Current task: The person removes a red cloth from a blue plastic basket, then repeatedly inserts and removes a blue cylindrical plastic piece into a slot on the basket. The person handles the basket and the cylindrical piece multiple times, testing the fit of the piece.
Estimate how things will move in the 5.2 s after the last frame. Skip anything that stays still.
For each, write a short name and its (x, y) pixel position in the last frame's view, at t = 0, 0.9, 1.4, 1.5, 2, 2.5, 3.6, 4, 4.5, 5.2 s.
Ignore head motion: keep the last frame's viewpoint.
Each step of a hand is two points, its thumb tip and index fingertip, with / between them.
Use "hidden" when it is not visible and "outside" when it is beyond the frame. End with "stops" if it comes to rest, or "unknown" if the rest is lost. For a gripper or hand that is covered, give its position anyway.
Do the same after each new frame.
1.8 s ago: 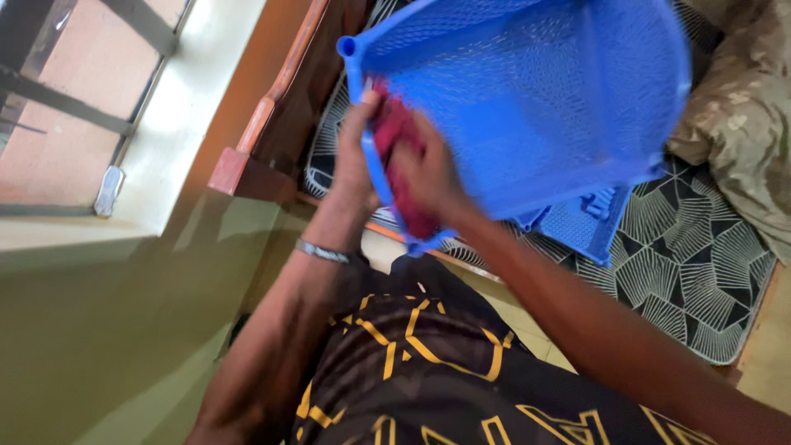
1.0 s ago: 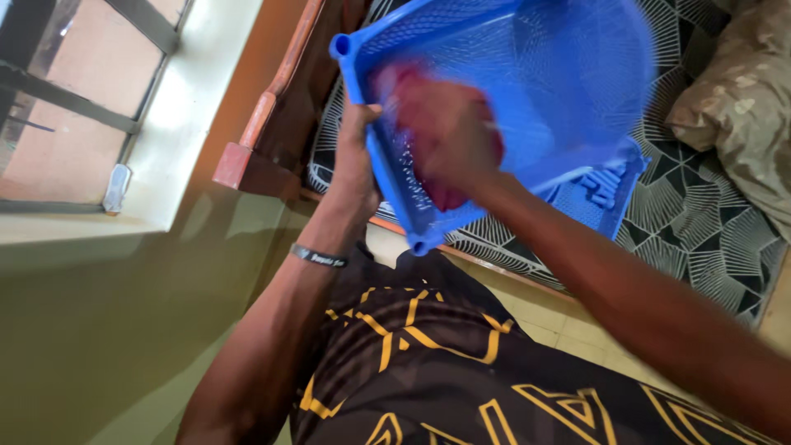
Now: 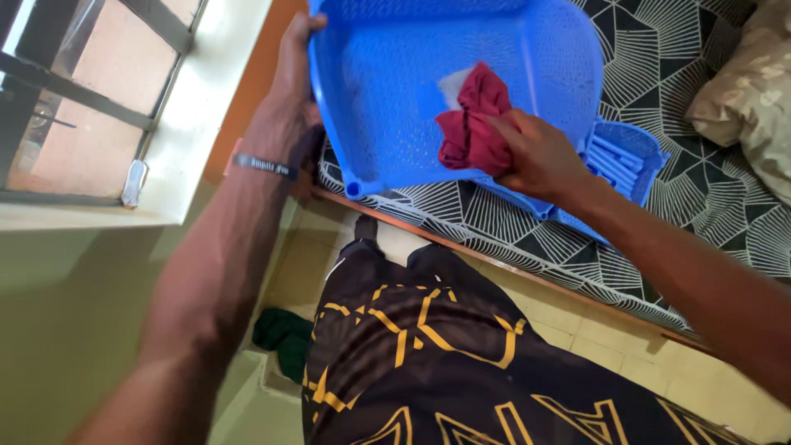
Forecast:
blue perforated plastic basket: (445, 80) (486, 148) (476, 144) (488, 155) (430, 102) (490, 97) (526, 133) (525, 149) (501, 121) (526, 129)
red cloth: (476, 121) (437, 95) (480, 73) (448, 101) (469, 152) (418, 163) (451, 98) (443, 132) (447, 208) (450, 140)
left hand: (323, 11)/(369, 28) (420, 138)/(420, 102) (416, 133)/(418, 79) (419, 131)/(423, 69) (372, 101)/(368, 49) (399, 49)/(396, 29) (435, 171)/(407, 89) (429, 172)/(410, 100) (401, 146)/(391, 86) (415, 156)/(397, 72)
right hand: (492, 179)/(483, 117) (436, 137)/(424, 94) (465, 84)/(470, 33) (466, 129)/(444, 96) (482, 176)/(468, 142) (436, 207)/(407, 155) (452, 118)/(431, 99) (425, 133)/(424, 100) (424, 226)/(409, 188) (449, 149)/(444, 126)

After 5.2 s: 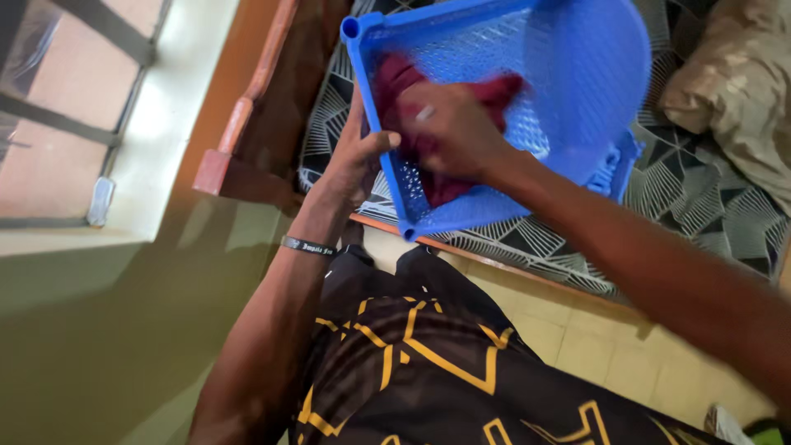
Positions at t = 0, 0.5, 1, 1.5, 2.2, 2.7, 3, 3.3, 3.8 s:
blue perforated plastic basket: (507, 105) (444, 84) (439, 81) (439, 57) (427, 87) (434, 73) (432, 165) (424, 127) (410, 126)
red cloth: (433, 124) (476, 123) (425, 174) (460, 113) (543, 147) (440, 142) (447, 95) (519, 62) (500, 134)
left hand: (394, 141)/(370, 56) (368, 112)/(300, 35) (357, 96)/(321, 67) (459, 142)/(388, 63) (343, 122)/(365, 111) (405, 109)/(397, 107) (407, 119)/(410, 135) (372, 96)/(401, 101) (340, 107)/(364, 113)
right hand: (433, 133)/(425, 109) (474, 129)/(481, 99) (396, 209)/(395, 163) (457, 88)/(459, 64) (615, 87)/(601, 95) (420, 175)/(428, 136) (437, 107)/(466, 59) (525, 35)/(505, 23) (490, 135)/(480, 133)

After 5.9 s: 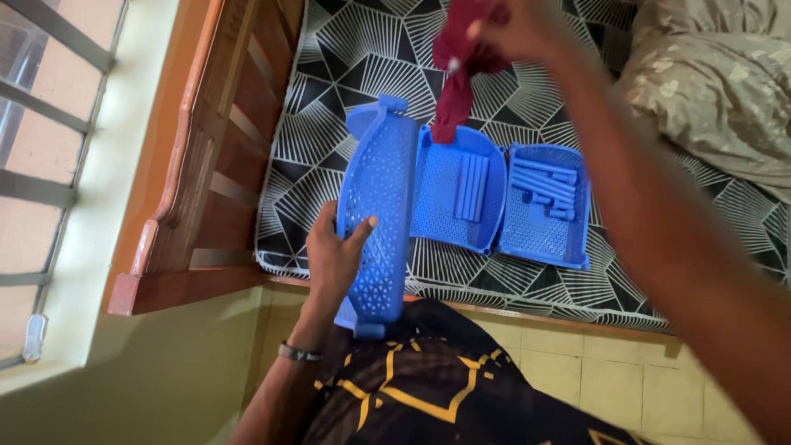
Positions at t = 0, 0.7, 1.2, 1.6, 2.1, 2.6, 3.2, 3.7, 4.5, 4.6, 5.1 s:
blue perforated plastic basket: (377, 213) (362, 200) (365, 219) (367, 218) (352, 208) (399, 211) (410, 190) (405, 170) (331, 195) (321, 199) (255, 243)
red cloth: (467, 52) (472, 108) stops
blue cylindrical plastic piece with flared end: hidden hidden hidden hidden hidden hidden hidden hidden (546, 175) (524, 174) (228, 176)
left hand: (374, 216)/(355, 212) (382, 222)/(372, 203) (325, 218)/(263, 186) (297, 243)/(308, 223) (317, 244)/(315, 235) (346, 273)/(363, 280) (421, 203)/(425, 202) (392, 190)/(399, 189) (307, 219)/(310, 216) (296, 223)/(298, 220) (233, 275)/(222, 259)
right hand: (463, 50)/(475, 36) (369, 316)/(400, 236) (454, 269)/(452, 232) (487, 217)/(505, 204) (477, 227)/(465, 223) (483, 245)/(495, 219) (430, 223)/(436, 201) (520, 203)/(523, 206) (539, 176)/(544, 173) (522, 168)/(527, 160) (244, 170)/(243, 175)

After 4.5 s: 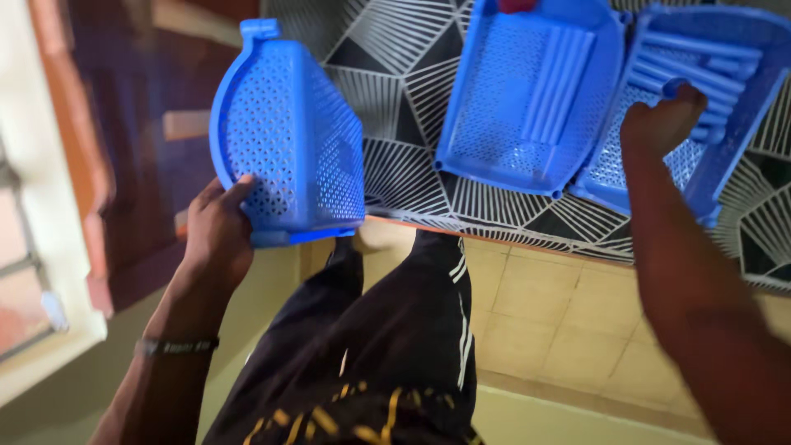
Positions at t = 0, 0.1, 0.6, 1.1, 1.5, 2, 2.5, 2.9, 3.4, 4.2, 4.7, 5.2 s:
blue perforated plastic basket: (287, 138) (260, 152) outside outside outside outside outside (100, 318) outside stops
blue cylindrical plastic piece with flared end: (674, 89) (638, 94) outside outside outside outside outside (42, 274) outside outside outside outside
left hand: (248, 179)/(258, 170) (231, 186)/(239, 177) (117, 291)/(98, 264) (61, 406)/(14, 362) (52, 396)/(11, 361) (95, 361)/(73, 319) (54, 324)/(22, 285) (156, 273)/(151, 252) outside outside outside outside
right hand: (662, 91)/(672, 85) (637, 83)/(652, 67) outside outside outside outside outside (28, 278)/(54, 246) outside outside outside outside

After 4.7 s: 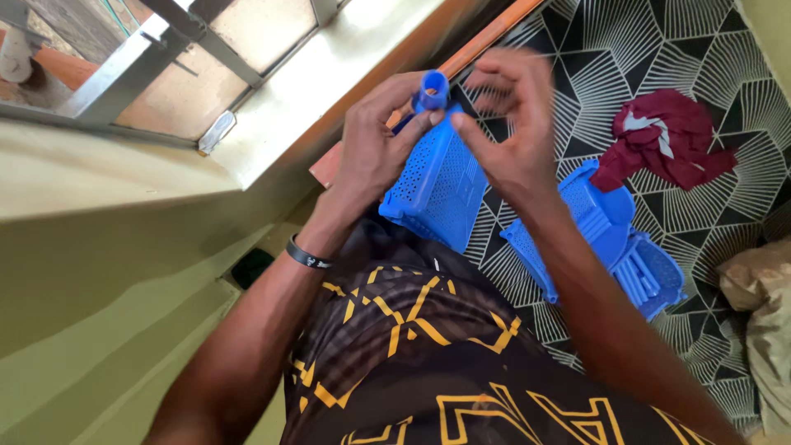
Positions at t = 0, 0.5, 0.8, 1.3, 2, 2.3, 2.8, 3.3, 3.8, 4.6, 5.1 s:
blue perforated plastic basket: (438, 183) (438, 183) (438, 183) (438, 183) (438, 183) (438, 183) (438, 183) (438, 183) (438, 183) (501, 137) (537, 135)
blue cylindrical plastic piece with flared end: (431, 93) (425, 99) (401, 77) (407, 75) (443, 90) (430, 99) (418, 72) (429, 82) (501, 85) (540, 95) (553, 125)
left hand: (438, 116)/(437, 78) (410, 113)/(416, 78) (397, 96)/(392, 61) (411, 94)/(406, 71) (451, 113)/(457, 104) (431, 117)/(427, 83) (418, 78)/(405, 59) (430, 87)/(418, 71) (411, 163)/(392, 161) (450, 119)/(458, 128) (454, 53)/(474, 66)
right hand: (449, 120)/(470, 77) (429, 162)/(418, 113) (446, 157)/(461, 86) (512, 52)/(523, 43) (443, 89)/(452, 57) (449, 116)/(440, 97) (444, 95)/(458, 81) (537, 21)/(533, 17) (514, 73)/(502, 79) (547, 90)/(559, 79) (523, 139)/(540, 100)

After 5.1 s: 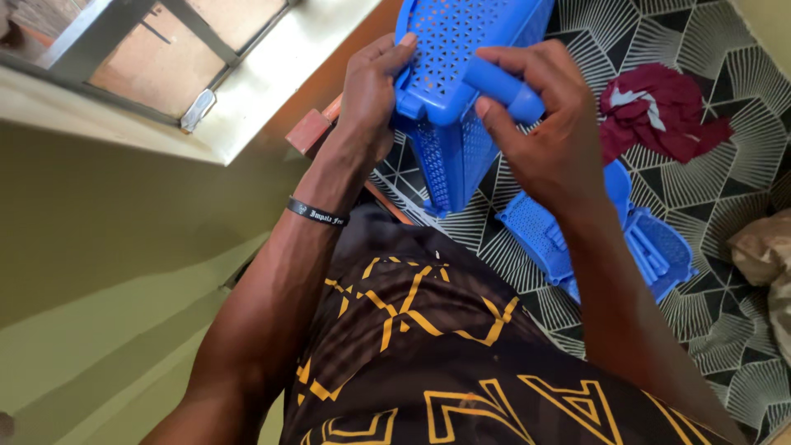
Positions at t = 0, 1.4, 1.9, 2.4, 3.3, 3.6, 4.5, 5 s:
blue perforated plastic basket: (463, 80) (398, 127) (409, 102) (403, 83) (389, 85) (385, 79) (385, 93) (380, 76)
blue cylindrical plastic piece with flared end: (504, 89) (506, 44) (542, 9) (523, 10) (513, 6) (528, 28) (450, 16) (510, 23)
left hand: (413, 36)/(434, 48) (421, 34)/outside (429, 16)/outside (437, 16)/(450, 3) (433, 39)/(440, 23) (428, 36)/(439, 22) (427, 57)/(441, 43) (410, 35)/(428, 23)
right hand: (479, 106)/(489, 65) (506, 67)/(524, 18) (512, 50)/(541, 7) (523, 28)/outside outside/(484, 20) outside/(504, 17) (467, 89)/(484, 48) (514, 77)/(544, 24)

